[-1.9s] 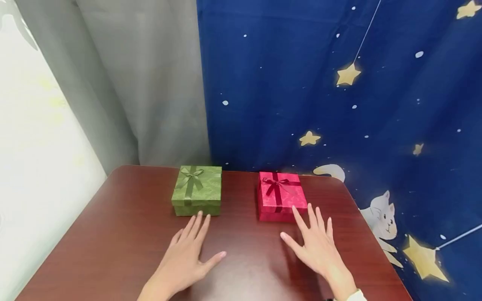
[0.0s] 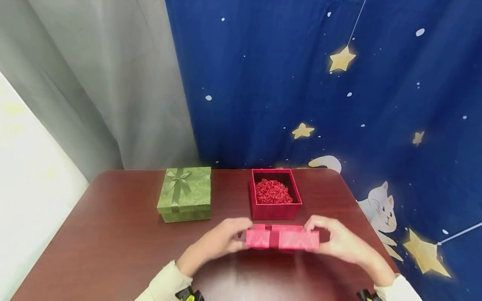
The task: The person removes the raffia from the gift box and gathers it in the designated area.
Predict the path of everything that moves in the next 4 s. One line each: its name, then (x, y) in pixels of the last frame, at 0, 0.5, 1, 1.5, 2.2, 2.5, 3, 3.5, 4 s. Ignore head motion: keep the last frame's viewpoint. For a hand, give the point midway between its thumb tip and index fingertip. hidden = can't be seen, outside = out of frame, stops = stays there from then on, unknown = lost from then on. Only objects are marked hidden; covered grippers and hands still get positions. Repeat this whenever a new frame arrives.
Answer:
red gift box lid: (282, 237) (284, 254) stops
red raffia bunch: (273, 192) (273, 192) (273, 192) (273, 192) (264, 190) (262, 192) (284, 176) (315, 187) (312, 196)
left hand: (249, 242) (252, 260) (254, 258) (255, 193) (255, 189) stops
right hand: (302, 242) (305, 258) (300, 250) (270, 202) (256, 198) (259, 198) (283, 182) (313, 190) (315, 195)

